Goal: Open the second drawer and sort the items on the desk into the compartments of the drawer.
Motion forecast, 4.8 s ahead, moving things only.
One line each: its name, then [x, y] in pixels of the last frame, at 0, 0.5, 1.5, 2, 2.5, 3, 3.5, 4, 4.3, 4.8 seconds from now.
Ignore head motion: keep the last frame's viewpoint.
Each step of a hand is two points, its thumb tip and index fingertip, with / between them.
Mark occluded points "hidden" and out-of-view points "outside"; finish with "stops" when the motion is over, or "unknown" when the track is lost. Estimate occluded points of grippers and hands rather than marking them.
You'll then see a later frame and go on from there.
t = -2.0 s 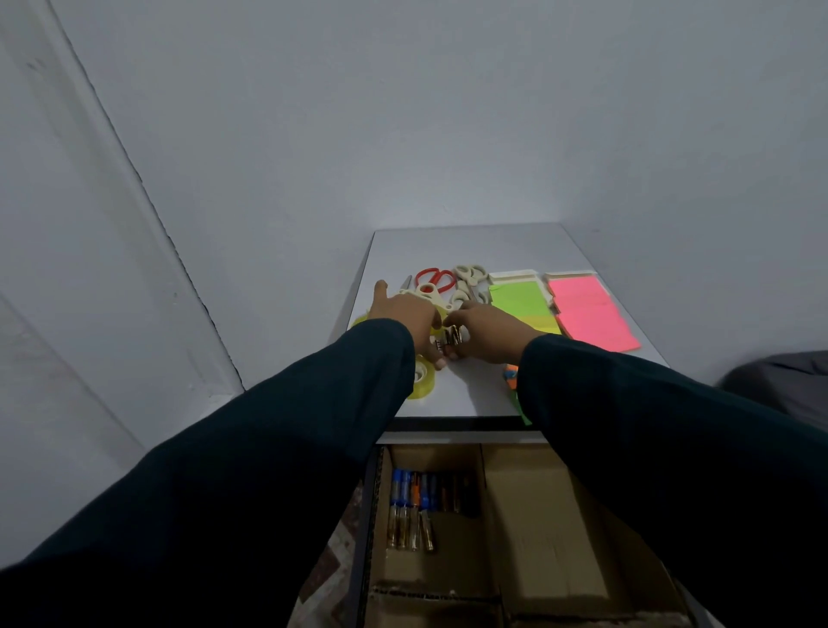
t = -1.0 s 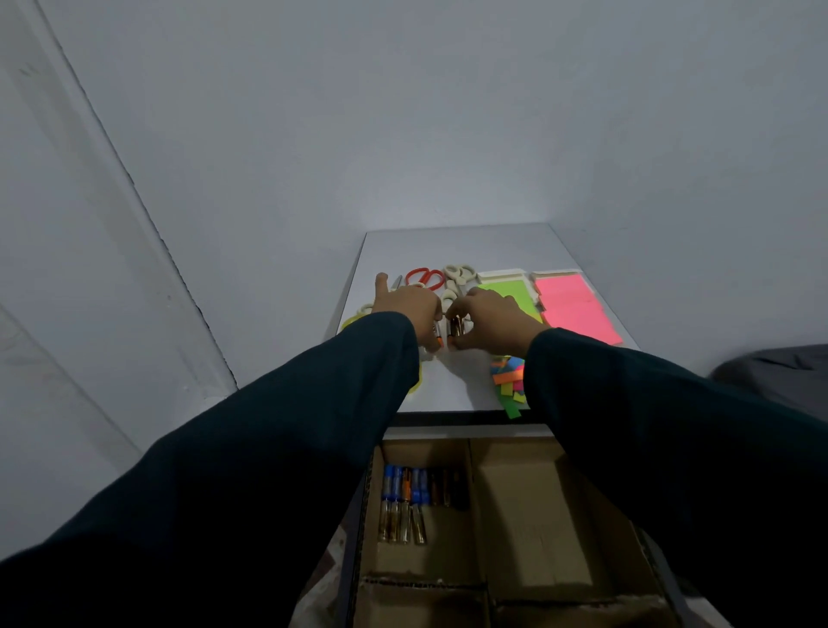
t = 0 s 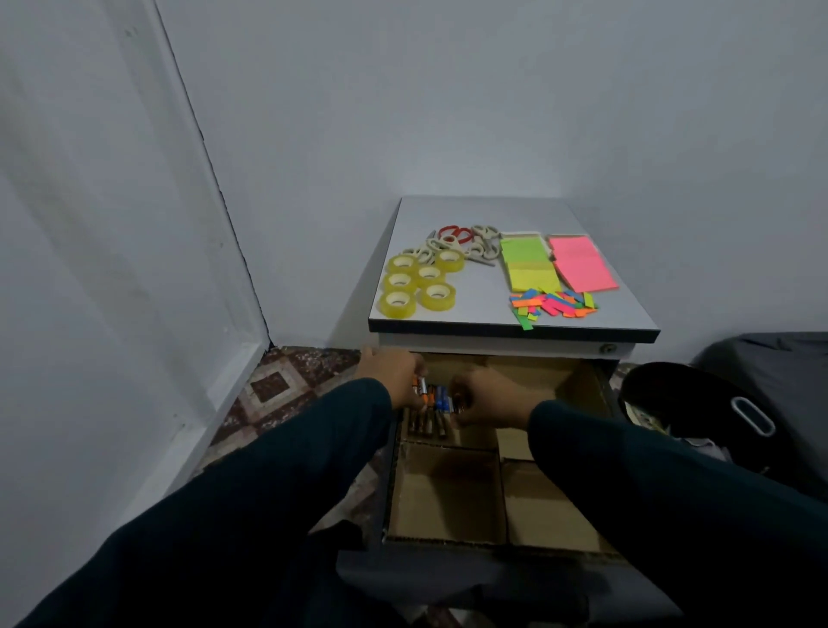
bunch of batteries: [420, 387] [402, 383] [402, 386] [419, 390] [459, 403] [466, 420] hidden hidden hidden [461, 424]
bunch of batteries: [459, 400] [447, 416] [446, 423] [451, 422] hidden hidden hidden hidden hidden hidden
left hand: [426, 400]/[423, 369] [408, 397]/[406, 370] [410, 399]/[407, 369] [424, 402]/[424, 372] [461, 412]/[463, 384] [464, 431]/[467, 402] [465, 433]/[469, 398] [464, 432]/[473, 411] [462, 431]/[472, 410] [461, 409]/[460, 390]
right hand: [453, 418]/[449, 395] [449, 414]/[438, 392] [450, 425]/[457, 410] [452, 428]/[454, 412] [503, 397]/[491, 399] [515, 418]/[505, 419] [514, 421]/[504, 424] [514, 420]/[504, 423] [514, 421]/[505, 424] [505, 387]/[495, 389]

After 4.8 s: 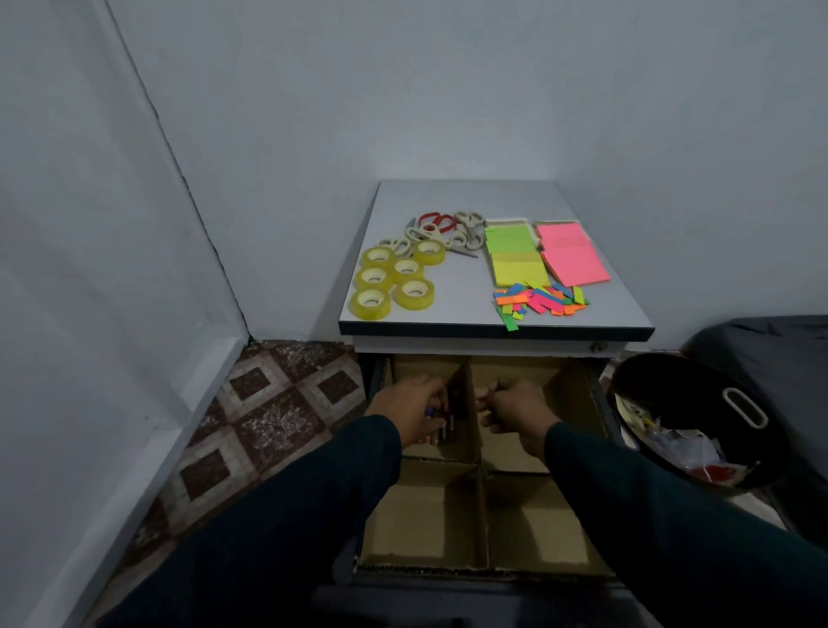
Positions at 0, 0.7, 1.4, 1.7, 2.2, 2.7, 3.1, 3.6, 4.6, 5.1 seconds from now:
yellowish tape roll: [370, 303] [373, 302] [384, 345] [398, 414] [402, 494] [408, 510] [405, 512] [406, 512] [399, 508] [399, 508]
yellowish tape roll: [414, 294] [413, 295] [420, 339] [437, 414] [442, 491] [447, 509] stops
left hand: [442, 416]/[441, 395] [390, 337]/[383, 299] [388, 360]/[374, 335] [397, 439]/[396, 387] [398, 513]/[414, 453] [394, 521]/[417, 469] [398, 506]/[415, 468] [393, 515]/[422, 459] [404, 397]/[393, 374] [378, 304]/[374, 270]
right hand: [489, 392]/[478, 395] [424, 318]/[412, 295] [409, 351]/[418, 318] [430, 437]/[429, 385] [437, 511]/[418, 442] [445, 504]/[425, 463] [443, 497]/[429, 462] [444, 495]/[432, 457] [439, 389]/[439, 360] [418, 305]/[416, 275]

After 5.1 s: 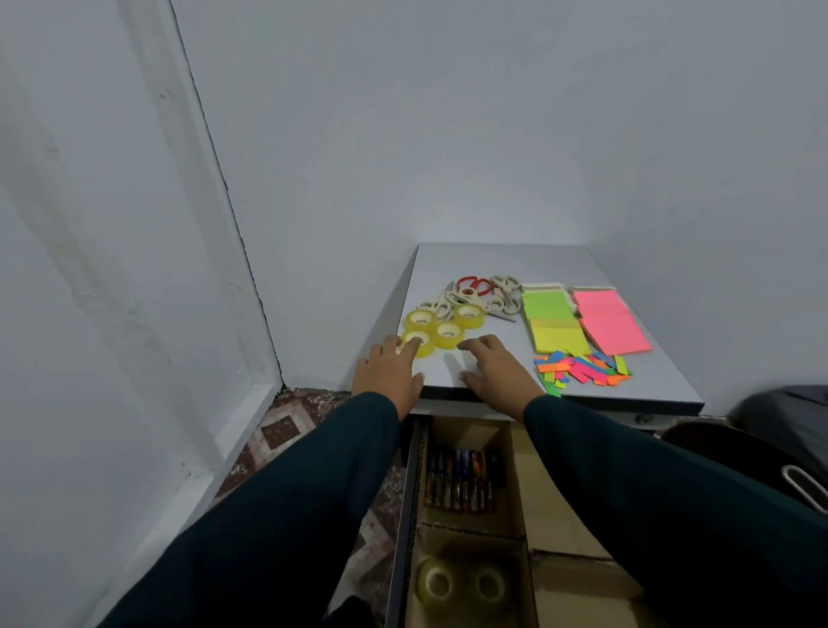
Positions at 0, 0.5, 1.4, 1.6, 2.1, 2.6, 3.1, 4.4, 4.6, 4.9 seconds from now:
yellowish tape roll: [417, 343] [418, 352] [419, 495] [418, 518] [404, 516] [403, 515] [424, 525] [444, 577] stops
yellowish tape roll: [448, 334] [451, 342] [465, 501] [464, 566] outside stops
left hand: [422, 368]/[418, 334] [426, 363]/[412, 348] [424, 516]/[428, 456] [419, 540]/[424, 481] [406, 539]/[410, 484] [404, 539]/[406, 482] [423, 552]/[430, 493] [428, 580]/[465, 533] [429, 581]/[464, 531] [446, 583]/[462, 535]
right hand: [461, 370]/[458, 340] [453, 360]/[456, 336] [461, 520]/[456, 467] [465, 586]/[441, 515] [482, 600]/[427, 594] [477, 602]/[424, 592] [486, 560]/[475, 521] [491, 525]/[490, 497] [490, 525]/[490, 497] [491, 518]/[489, 498]

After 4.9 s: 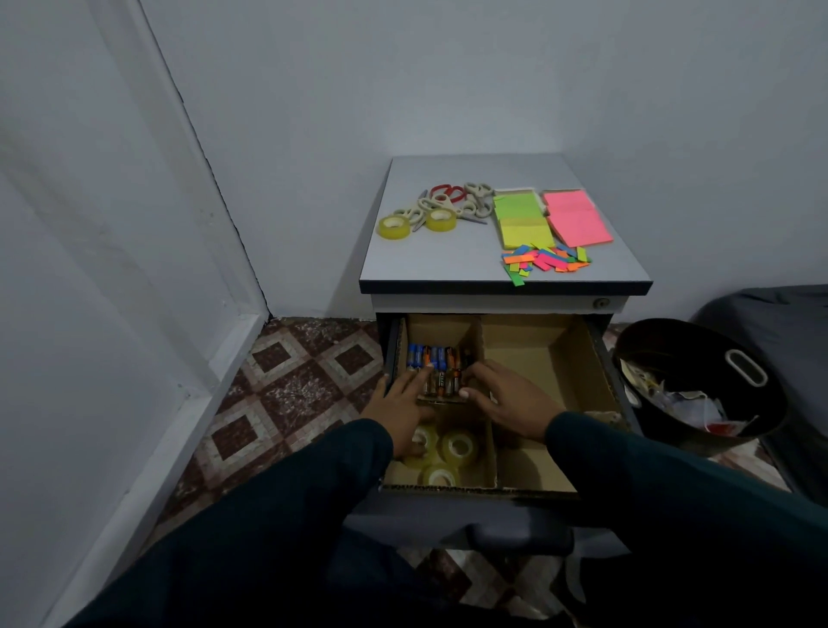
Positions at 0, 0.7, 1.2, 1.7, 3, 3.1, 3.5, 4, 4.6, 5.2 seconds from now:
yellowish tape roll: [393, 227] [393, 227] [393, 223] [397, 241] [400, 390] [399, 390] [392, 397] [402, 409] [444, 459] [445, 476]
yellowish tape roll: [441, 220] [441, 220] [439, 216] [436, 239] [458, 440] [459, 441] stops
left hand: [422, 444]/[437, 410] [412, 306]/[409, 293] [398, 248]/[392, 222] [402, 243]/[387, 237] [401, 409]/[401, 357] [400, 409]/[400, 359] [396, 419]/[392, 371] [405, 428]/[406, 380] [431, 458]/[467, 426] [431, 455]/[473, 453]
right hand: [459, 387]/[459, 374] [440, 281]/[436, 273] [431, 239]/[435, 213] [434, 248]/[444, 231] [467, 440]/[437, 396] [467, 437]/[437, 398] [464, 437]/[443, 407] [464, 439]/[441, 408] [494, 390]/[476, 386] [474, 382]/[472, 388]

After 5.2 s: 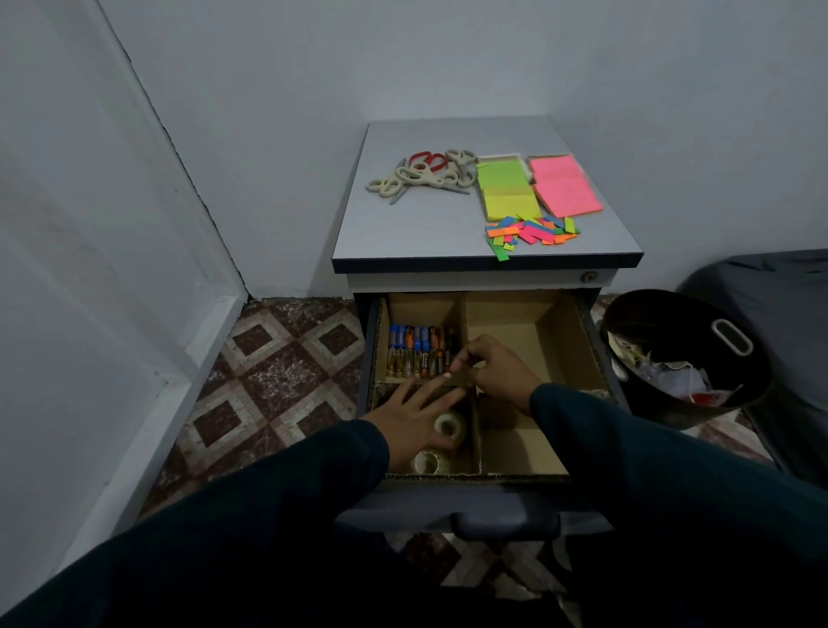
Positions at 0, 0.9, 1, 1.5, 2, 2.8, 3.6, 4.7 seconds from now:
small white scissors: [387, 186] [387, 186] [387, 186] [387, 186] [387, 186] [389, 181] [373, 202] [424, 329]
large white scissors: [428, 179] [428, 179] [428, 179] [428, 179] [428, 179] [429, 177] [416, 195] [477, 309]
left hand: [414, 441]/[457, 436] [426, 446]/[455, 442] [427, 447]/[458, 442] [400, 401]/[437, 386] [422, 310]/[429, 289] [395, 198]/[391, 181] [377, 213]/[357, 202] [439, 356]/[409, 327]
right hand: [457, 364]/[455, 370] [463, 365]/[454, 365] [463, 365]/[454, 365] [469, 355]/[457, 353] [472, 301]/[459, 295] [457, 184]/[454, 180] [446, 202]/[447, 200] [503, 336]/[501, 345]

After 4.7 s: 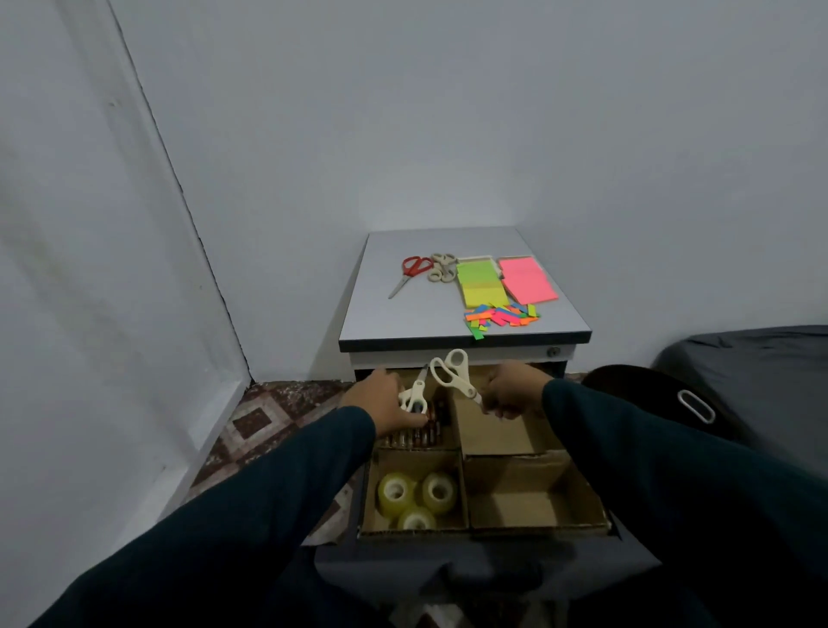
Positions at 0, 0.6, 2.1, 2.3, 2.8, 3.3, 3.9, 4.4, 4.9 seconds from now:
small white scissors: [415, 395] [478, 418] [481, 469] stops
large white scissors: [459, 378] [508, 401] [492, 440] stops
left hand: [428, 417]/[402, 394] [494, 430]/[468, 414] [471, 443]/[455, 442] [474, 442]/[456, 441] [482, 422]/[476, 421] [447, 367]/[439, 363] [402, 300]/[401, 295] [426, 280]/[435, 268] [431, 281]/[429, 271]
right hand: [481, 399]/[480, 407] [530, 416]/[527, 421] [509, 438]/[505, 443] [508, 446]/[499, 444] [514, 430]/[505, 428] [474, 371]/[467, 366] [447, 294]/[441, 290] [458, 260]/[455, 263] [444, 265]/[443, 267]

